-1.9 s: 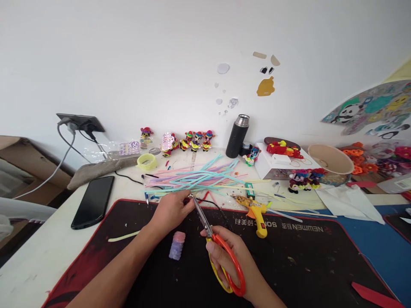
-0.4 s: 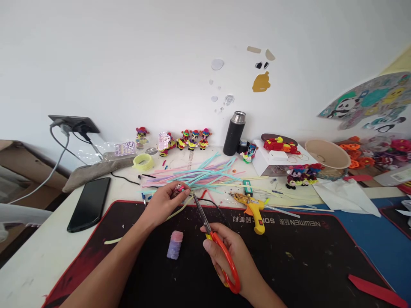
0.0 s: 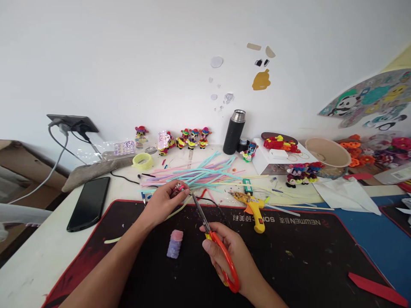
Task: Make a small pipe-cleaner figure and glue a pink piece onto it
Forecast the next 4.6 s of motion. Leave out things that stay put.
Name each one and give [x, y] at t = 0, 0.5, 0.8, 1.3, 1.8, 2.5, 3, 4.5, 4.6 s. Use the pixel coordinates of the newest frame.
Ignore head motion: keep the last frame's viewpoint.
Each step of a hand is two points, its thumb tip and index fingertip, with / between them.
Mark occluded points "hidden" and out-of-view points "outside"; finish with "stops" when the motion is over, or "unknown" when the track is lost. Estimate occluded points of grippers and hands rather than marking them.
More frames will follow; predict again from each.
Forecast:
scissors with red and yellow handles: [213, 237] [212, 237] [212, 237] [211, 238] [211, 238] [211, 238] [213, 236] [224, 232] [224, 232]
small pink pipe-cleaner figure: [180, 187] [182, 187] [181, 187] [181, 187] [182, 187] [183, 189] [180, 185] [193, 202] [194, 201]
left hand: [192, 189]/[188, 193] [191, 191]/[188, 195] [191, 190]/[187, 195] [191, 191]/[186, 197] [191, 190]/[187, 196] [193, 193]/[187, 197] [189, 189]/[184, 194] [197, 205]/[193, 210] [197, 204]/[191, 210]
right hand: [202, 239]/[198, 232] [201, 239]/[198, 232] [201, 239]/[198, 232] [200, 240]/[197, 232] [201, 240]/[197, 232] [200, 241]/[198, 231] [205, 236]/[198, 229] [218, 231]/[210, 225] [217, 231]/[210, 225]

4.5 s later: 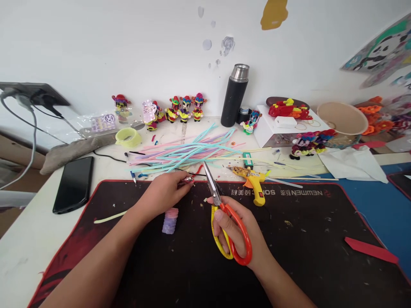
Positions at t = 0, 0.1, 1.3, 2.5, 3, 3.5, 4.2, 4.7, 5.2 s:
scissors with red and yellow handles: [221, 209] [221, 209] [218, 210] [218, 208] [225, 200] [232, 203] [231, 207] [216, 220] [213, 220]
small pink pipe-cleaner figure: [188, 180] [188, 179] [191, 184] [186, 175] [179, 168] [199, 193] [203, 192] [184, 169] [181, 168]
left hand: [192, 182]/[188, 188] [191, 181]/[186, 187] [189, 187]/[193, 189] [191, 177]/[187, 183] [186, 171]/[183, 177] [198, 197]/[195, 201] [203, 194]/[203, 196] [192, 173]/[188, 178] [188, 171]/[184, 177]
right hand: [214, 209]/[206, 202] [213, 209]/[206, 202] [211, 210]/[204, 204] [211, 209]/[204, 203] [222, 198]/[213, 195] [238, 198]/[218, 196] [238, 200]/[217, 199] [239, 222]/[201, 212] [229, 229]/[197, 211]

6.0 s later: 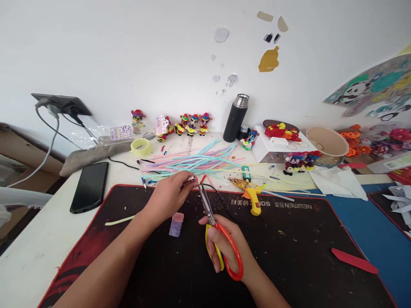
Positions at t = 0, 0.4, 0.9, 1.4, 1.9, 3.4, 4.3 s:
right hand: [206, 226]/[199, 223] [204, 226]/[199, 223] [203, 228]/[198, 223] [202, 228]/[198, 224] [203, 228]/[199, 223] [220, 237]/[197, 220] [215, 233]/[197, 222]

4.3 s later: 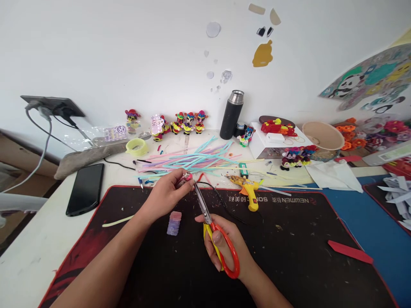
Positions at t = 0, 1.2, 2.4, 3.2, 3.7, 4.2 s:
scissors with red and yellow handles: [211, 226] [211, 226] [219, 209] [216, 213] stops
small pink pipe-cleaner figure: [187, 177] [188, 177] [182, 170] [183, 178] [185, 171] [183, 174]
left hand: [194, 180]/[190, 185] [194, 181]/[189, 186] [184, 168]/[187, 177] [193, 177]/[182, 186] [188, 171]/[187, 177] [188, 171]/[190, 178]
right hand: [211, 231]/[194, 220] [204, 227]/[195, 222] [212, 207]/[205, 208] [209, 210]/[201, 209] stops

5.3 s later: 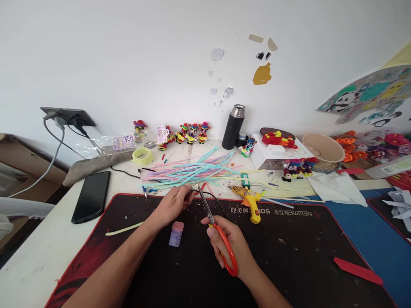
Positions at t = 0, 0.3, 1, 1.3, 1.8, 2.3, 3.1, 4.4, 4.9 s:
small pink pipe-cleaner figure: [191, 191] [192, 190] [192, 190] [192, 189] [189, 188] [190, 189] [189, 189] [183, 180] [185, 182]
left hand: [194, 184]/[188, 201] [194, 184]/[189, 201] [195, 185]/[189, 201] [195, 183]/[189, 200] [192, 183]/[188, 199] [191, 182]/[187, 199] [191, 183]/[187, 199] [186, 174]/[184, 193] [188, 176]/[185, 195]

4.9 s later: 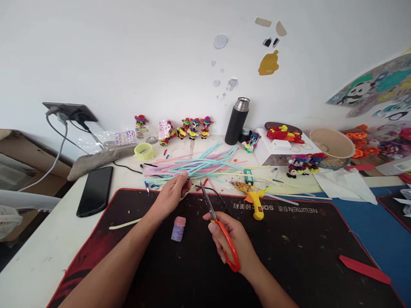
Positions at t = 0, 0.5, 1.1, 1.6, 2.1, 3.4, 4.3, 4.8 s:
small pink pipe-cleaner figure: [187, 178] [193, 183] [186, 178] [185, 177] [182, 176] [184, 176] [185, 176] [179, 171]
left hand: [190, 172]/[187, 191] [194, 178]/[192, 194] [198, 181]/[193, 186] [198, 180]/[193, 186] [195, 179]/[189, 184] [197, 179]/[191, 185] [198, 181]/[192, 186] [189, 171]/[184, 181]

